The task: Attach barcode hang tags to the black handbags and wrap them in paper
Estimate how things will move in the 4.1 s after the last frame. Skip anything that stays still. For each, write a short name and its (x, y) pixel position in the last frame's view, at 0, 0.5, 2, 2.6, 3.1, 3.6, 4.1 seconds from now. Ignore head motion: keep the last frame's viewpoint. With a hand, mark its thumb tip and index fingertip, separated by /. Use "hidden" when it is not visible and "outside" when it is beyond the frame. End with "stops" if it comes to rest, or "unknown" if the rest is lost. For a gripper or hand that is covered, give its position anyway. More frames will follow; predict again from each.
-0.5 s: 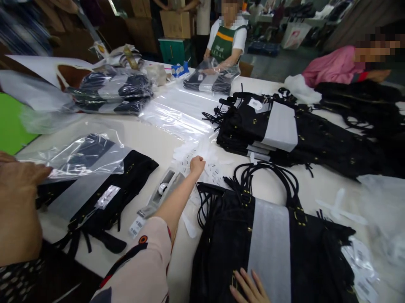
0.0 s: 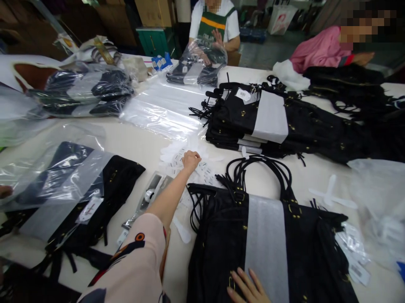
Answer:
left hand: (200, 159)/(199, 159) (189, 153)/(188, 155) (188, 162)/(190, 159) (199, 168)/(205, 165) (201, 171)/(205, 168) (200, 178)/(201, 171) (189, 166)/(191, 165)
right hand: (237, 300)/(227, 290) outside/(227, 290) outside/(228, 290) (237, 302)/(228, 290) outside/(228, 290) (244, 302)/(229, 289) outside/(229, 290)

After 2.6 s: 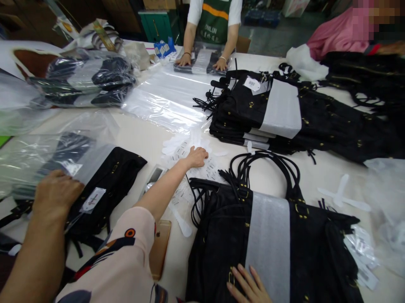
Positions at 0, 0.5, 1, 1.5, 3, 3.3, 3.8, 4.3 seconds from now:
grey rectangular hang tag: hidden hidden hidden hidden outside (263, 295) (265, 300) (284, 276)
left hand: (201, 162)/(207, 159) (204, 166)/(208, 162) (202, 172)/(204, 166) (191, 160)/(193, 159) (243, 264)/(241, 263) (228, 223)/(235, 206) (241, 225)/(250, 218) (241, 231)/(242, 234)
right hand: (236, 297)/(227, 285) (236, 298)/(227, 284) (243, 296)/(228, 283) (246, 300)/(228, 284) (265, 252)/(253, 242) (287, 254)/(274, 245) (284, 263)/(272, 253) (279, 225)/(272, 222)

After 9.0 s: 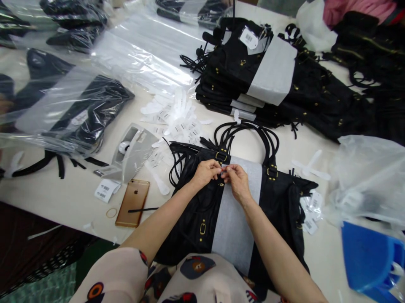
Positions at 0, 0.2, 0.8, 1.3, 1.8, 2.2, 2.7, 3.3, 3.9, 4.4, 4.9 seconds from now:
grey rectangular hang tag: hidden hidden hidden hidden hidden (238, 171) (237, 173) (229, 169) (205, 193) (212, 189) (212, 189)
left hand: (221, 171)/(221, 170) (219, 171)/(221, 171) (219, 171)/(220, 172) (218, 172)/(220, 174) (214, 171)/(219, 174) (214, 171)/(218, 174) (214, 170)/(218, 173) (215, 175)/(220, 177) (216, 172)/(222, 165) (216, 181)/(221, 169) (215, 181)/(221, 169)
right hand: (228, 167)/(227, 169) (225, 168)/(225, 170) (222, 169)/(222, 171) (221, 171)/(222, 172) (221, 169)/(221, 171) (220, 169)/(220, 171) (219, 168)/(219, 171) (231, 176)/(233, 164) (200, 195)/(211, 189) (322, 233)/(321, 227) (306, 230)/(312, 226)

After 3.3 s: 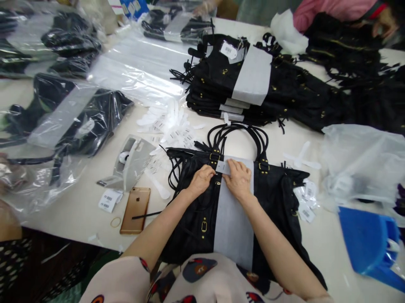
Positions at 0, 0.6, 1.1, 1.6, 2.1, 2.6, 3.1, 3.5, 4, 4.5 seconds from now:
grey rectangular hang tag: (223, 167) (203, 192) (208, 186) stops
white barcode hang tag: hidden hidden hidden (305, 210) (339, 223) (295, 199) (281, 196) (265, 198) hidden hidden
left hand: (212, 174)/(216, 175) (212, 172)/(217, 164) (213, 180)/(217, 169) (212, 181)/(217, 168) (213, 180)/(218, 169) (253, 191)/(255, 171) (254, 187)/(253, 187) (228, 179)/(229, 181) (226, 180)/(228, 181) (205, 157)/(210, 153)
right hand: (226, 173)/(227, 162) (199, 195)/(208, 187) (317, 219)/(316, 213) (306, 219)/(311, 214) (348, 238)/(334, 217) (308, 214)/(287, 190) (292, 209)/(273, 187) (272, 208)/(259, 192) (230, 183)/(225, 177) (224, 164)/(223, 170)

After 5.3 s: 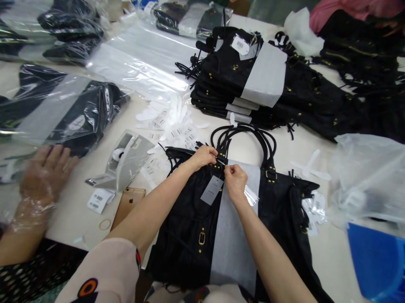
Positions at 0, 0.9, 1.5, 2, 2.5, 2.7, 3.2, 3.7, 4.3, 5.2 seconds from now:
white barcode hang tag: (250, 195) (218, 185) (218, 186) (222, 189) (220, 189) (220, 189) (216, 184) (212, 181) (211, 181) (211, 176)
left hand: (215, 163)/(219, 158) (212, 162)/(217, 161) (212, 161)/(218, 160) (211, 159)/(215, 161) (212, 161)/(218, 157) (212, 160)/(216, 161) (206, 157)/(209, 157) (205, 157)/(207, 156) (208, 157)/(210, 157) (209, 160)/(209, 156)
right hand: (227, 165)/(225, 170) (217, 162)/(217, 161) (216, 162)/(216, 161) (216, 162)/(216, 161) (215, 163)/(215, 160) (215, 163)/(215, 161) (216, 161)/(214, 156) (213, 158)/(208, 157) (213, 157)/(209, 157) (213, 169)/(219, 164)

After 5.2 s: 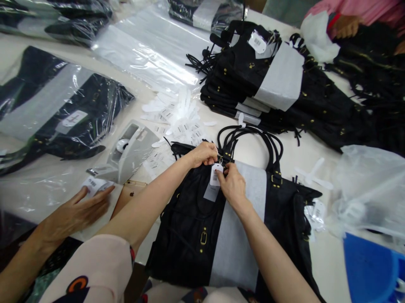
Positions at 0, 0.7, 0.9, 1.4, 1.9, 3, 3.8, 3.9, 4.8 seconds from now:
white barcode hang tag: (216, 175) (219, 170) (216, 168) (216, 167) (215, 167) (201, 169) (207, 189) stops
left hand: (216, 159)/(217, 155) (216, 157)/(215, 158) (216, 165)/(212, 165) (215, 181)/(214, 177) (222, 193)/(222, 176) (208, 181)/(206, 170) (194, 242)/(201, 221) (190, 242)/(196, 222) (188, 240)/(191, 222)
right hand: (219, 169)/(225, 164) (222, 171)/(225, 171) (217, 171)/(221, 170) (216, 171)/(220, 170) (216, 171)/(220, 171) (227, 172)/(227, 168) (232, 216)/(234, 199) (228, 229)/(234, 209) (227, 231)/(230, 212)

